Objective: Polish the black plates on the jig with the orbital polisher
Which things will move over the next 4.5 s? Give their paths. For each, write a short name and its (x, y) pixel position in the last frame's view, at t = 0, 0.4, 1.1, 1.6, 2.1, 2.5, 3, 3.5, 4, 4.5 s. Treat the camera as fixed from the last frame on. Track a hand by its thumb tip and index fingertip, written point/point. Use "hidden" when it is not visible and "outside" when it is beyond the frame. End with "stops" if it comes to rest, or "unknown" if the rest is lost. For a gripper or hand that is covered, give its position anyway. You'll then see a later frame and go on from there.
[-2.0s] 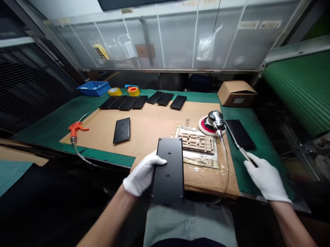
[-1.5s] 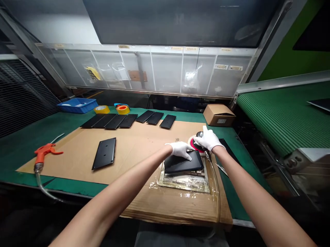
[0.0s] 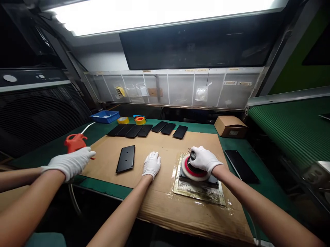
orbital polisher with red and white pad: (195, 165) (194, 164) (189, 166) (192, 164) (188, 168) (188, 168) (190, 171) (189, 168) (194, 171) (197, 172)
right hand: (192, 159)/(192, 154) (191, 160)/(191, 155) (185, 160)/(186, 156) (187, 159)/(188, 155) (185, 161)/(186, 157) (185, 162)/(186, 159) (189, 163)/(189, 159) (185, 162)/(186, 158) (191, 164)/(192, 160) (194, 165)/(195, 162)

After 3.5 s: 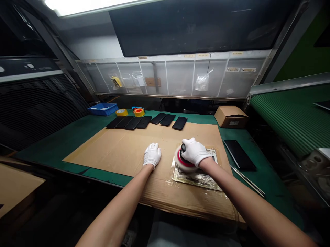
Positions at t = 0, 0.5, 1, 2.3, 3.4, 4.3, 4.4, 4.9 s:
orbital polisher with red and white pad: (187, 157) (192, 160) (195, 161) (197, 160) (194, 158) (198, 156) (198, 156) (205, 156)
right hand: (184, 152)/(184, 148) (189, 153)/(190, 150) (192, 155)/(193, 151) (194, 155)/(195, 150) (192, 153)/(192, 149) (195, 151)/(196, 147) (195, 152)/(196, 147) (202, 151)/(203, 146)

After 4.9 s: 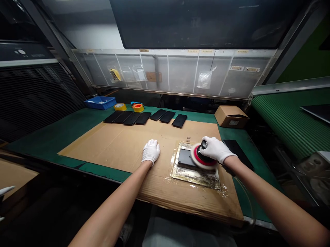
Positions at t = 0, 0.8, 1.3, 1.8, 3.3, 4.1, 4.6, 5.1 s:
orbital polisher with red and white pad: (205, 154) (206, 164) (205, 169) (204, 169) (206, 170) (195, 168) (196, 165) (205, 164)
right hand: (202, 150)/(203, 145) (203, 159)/(203, 154) (204, 165)/(202, 157) (204, 166)/(201, 158) (207, 169)/(203, 161) (200, 169)/(194, 161) (199, 164)/(196, 157) (205, 162)/(203, 153)

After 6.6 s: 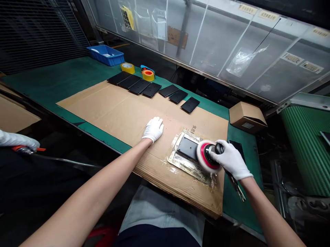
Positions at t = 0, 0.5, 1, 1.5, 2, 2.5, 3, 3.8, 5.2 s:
orbital polisher with red and white pad: (210, 155) (211, 158) (211, 150) (211, 148) (210, 153) (213, 152) (200, 142) (208, 145) (217, 139)
black rectangular plate: (326, 138) (326, 138) (326, 138) (326, 138) (326, 138) (326, 138) (326, 138) (326, 138) outside
left hand: (163, 125)/(163, 122) (163, 125)/(163, 122) (163, 125)/(163, 123) (163, 125)/(163, 123) (163, 125)/(164, 123) (163, 125)/(164, 122) (163, 125)/(163, 122) (162, 125)/(163, 122) (194, 152)/(191, 146)
right hand: (212, 151)/(215, 144) (212, 151)/(216, 145) (211, 147)/(215, 141) (210, 147)/(214, 141) (211, 148)/(214, 141) (212, 149)/(215, 142) (200, 139)/(201, 133) (208, 141)/(214, 134) (302, 136)/(321, 131)

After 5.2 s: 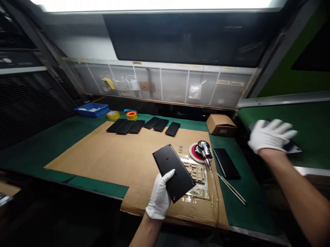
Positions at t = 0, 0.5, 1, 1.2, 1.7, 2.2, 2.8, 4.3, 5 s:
black rectangular plate: (174, 172) (162, 179) (132, 164) stops
metal utility knife: (233, 189) (233, 189) (233, 189) (233, 189) (230, 185) (221, 196) (196, 225) (240, 192) (219, 195)
black rectangular plate: (278, 141) (214, 165) (200, 188) (192, 194) (184, 220) (182, 228) (184, 221) (182, 242) (184, 190)
left hand: (177, 170)/(175, 166) (158, 183)/(157, 179) (142, 178)/(140, 170) (169, 195)/(166, 183) (193, 239)/(197, 213) outside/(194, 221) outside/(194, 206) (188, 239)/(202, 236) (184, 195)/(184, 182)
right hand: (251, 131)/(260, 123) (204, 173)/(212, 156) (193, 203)/(203, 180) (188, 215)/(195, 187) (230, 186)/(232, 182) unknown

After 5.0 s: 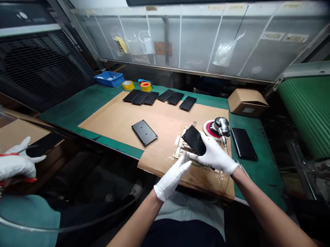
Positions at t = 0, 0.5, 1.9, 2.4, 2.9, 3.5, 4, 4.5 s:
orbital polisher with red and white pad: (217, 128) (217, 128) (187, 145) (189, 137) (188, 144) (187, 142) (194, 139) (198, 142)
black rectangular plate: (194, 160) (196, 144) hidden hidden hidden hidden (191, 148) (191, 148)
left hand: (194, 162)/(194, 152) (192, 148)/(195, 139) (172, 137)/(175, 134) (173, 137)/(175, 135) (174, 138)/(178, 135) (172, 135)/(175, 132) stops

